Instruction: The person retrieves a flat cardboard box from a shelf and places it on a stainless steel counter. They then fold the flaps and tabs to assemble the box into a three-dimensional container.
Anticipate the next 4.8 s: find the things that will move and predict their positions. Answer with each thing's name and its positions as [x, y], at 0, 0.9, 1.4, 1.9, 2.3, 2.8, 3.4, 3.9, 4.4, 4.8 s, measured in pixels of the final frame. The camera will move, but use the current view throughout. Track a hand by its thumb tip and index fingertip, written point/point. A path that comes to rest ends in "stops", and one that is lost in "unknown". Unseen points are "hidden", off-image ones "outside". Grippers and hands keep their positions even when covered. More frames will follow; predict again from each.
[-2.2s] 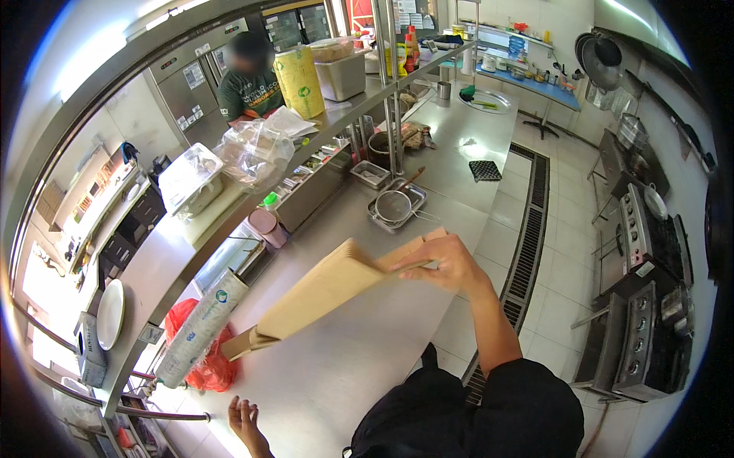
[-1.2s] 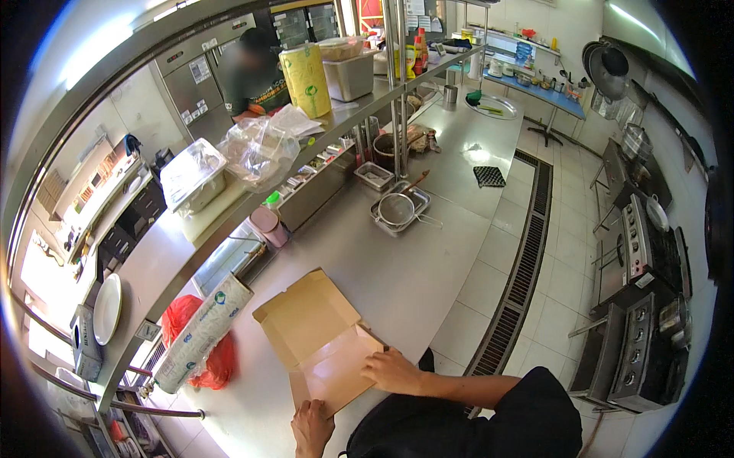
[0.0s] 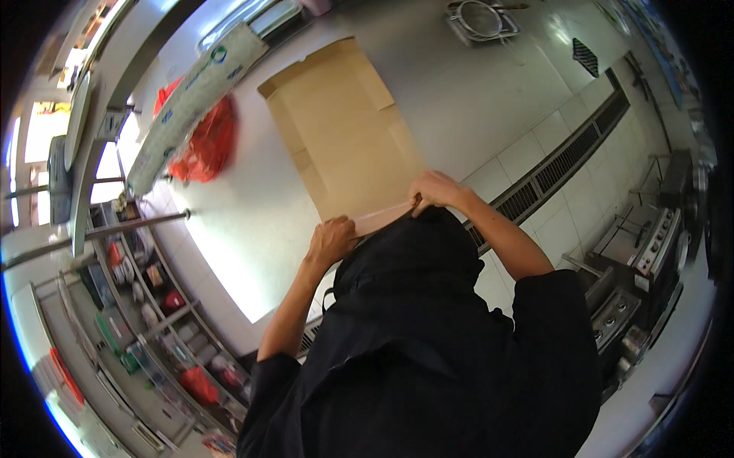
left hand: [360, 235]/[352, 232] [367, 226]/[351, 225] [376, 206]/[367, 190] [367, 195]/[356, 175] [361, 215]/[358, 195] [369, 209]/[366, 206] [383, 214]/[378, 206] [369, 199]/[361, 192] [368, 198]/[361, 192] [364, 228]/[360, 222]
right hand: [416, 217]/[418, 204] [369, 212]/[374, 189] [367, 198]/[364, 179] [364, 192]/[359, 173] [356, 186]/[354, 170] [355, 195]/[365, 195] [369, 201]/[372, 195] [368, 194]/[366, 178] [366, 192]/[364, 178] [384, 213]/[381, 201]

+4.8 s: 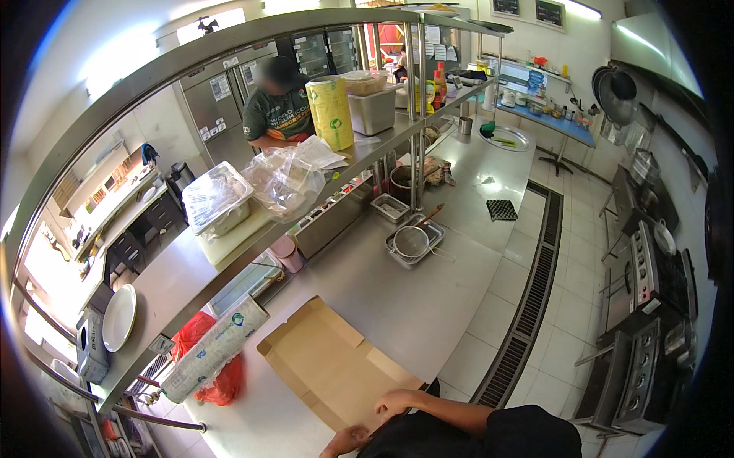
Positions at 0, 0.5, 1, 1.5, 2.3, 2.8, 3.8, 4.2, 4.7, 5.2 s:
flat brown cardboard box blank: [337, 368] [339, 367] [341, 358] [359, 355] [362, 366] [331, 386] [337, 381] [339, 384] [345, 364] [363, 345]
stack of flat brown cardboard box blanks: [337, 368] [339, 367] [341, 358] [362, 354] [362, 366] [332, 386] [338, 381] [399, 395] [399, 395] [317, 422]
left hand: [370, 435]/[365, 431] [361, 448]/[363, 442] [378, 428]/[373, 421] [312, 400]/[295, 394] [291, 406]/[284, 399] [293, 449]/[286, 446] [292, 444]/[280, 448] [270, 441]/[269, 444] [272, 439]/[277, 437] [283, 452]/[277, 454]
right hand: [384, 420]/[379, 412] [397, 419]/[383, 420] [401, 406]/[395, 404] [438, 367]/[433, 357] [443, 358]/[441, 336] [400, 355]/[396, 347] [401, 366]/[402, 359] [418, 340]/[414, 330] [434, 313]/[433, 301] [447, 306]/[447, 295]

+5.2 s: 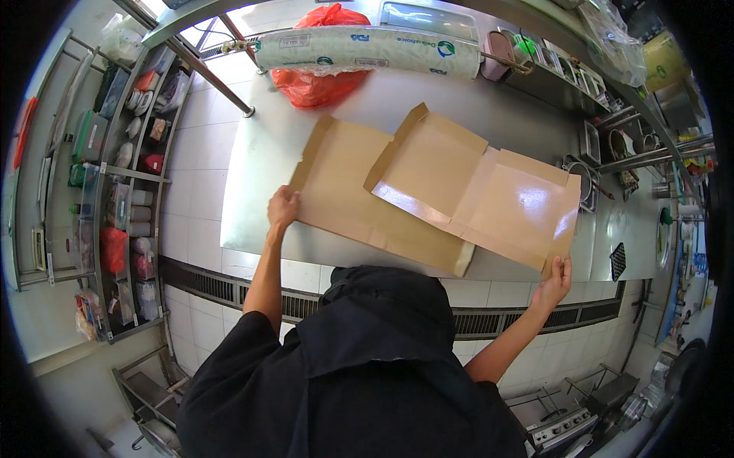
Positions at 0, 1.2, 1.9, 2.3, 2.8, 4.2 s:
flat brown cardboard box blank: [473, 189] [444, 167] [509, 210] [519, 229] [519, 231] [503, 218]
stack of flat brown cardboard box blanks: [356, 197] [322, 197] stops
left hand: [296, 193]/[288, 189] [405, 192]/[410, 177] [482, 213]/[493, 206] [484, 214]/[488, 205] [479, 220]/[483, 213] [463, 268]/[473, 248]
right hand: [554, 256]/[560, 249] [413, 198]/[429, 170] [515, 216]/[524, 211] [494, 226]/[501, 216] [487, 232]/[493, 223] [517, 229]/[524, 207]

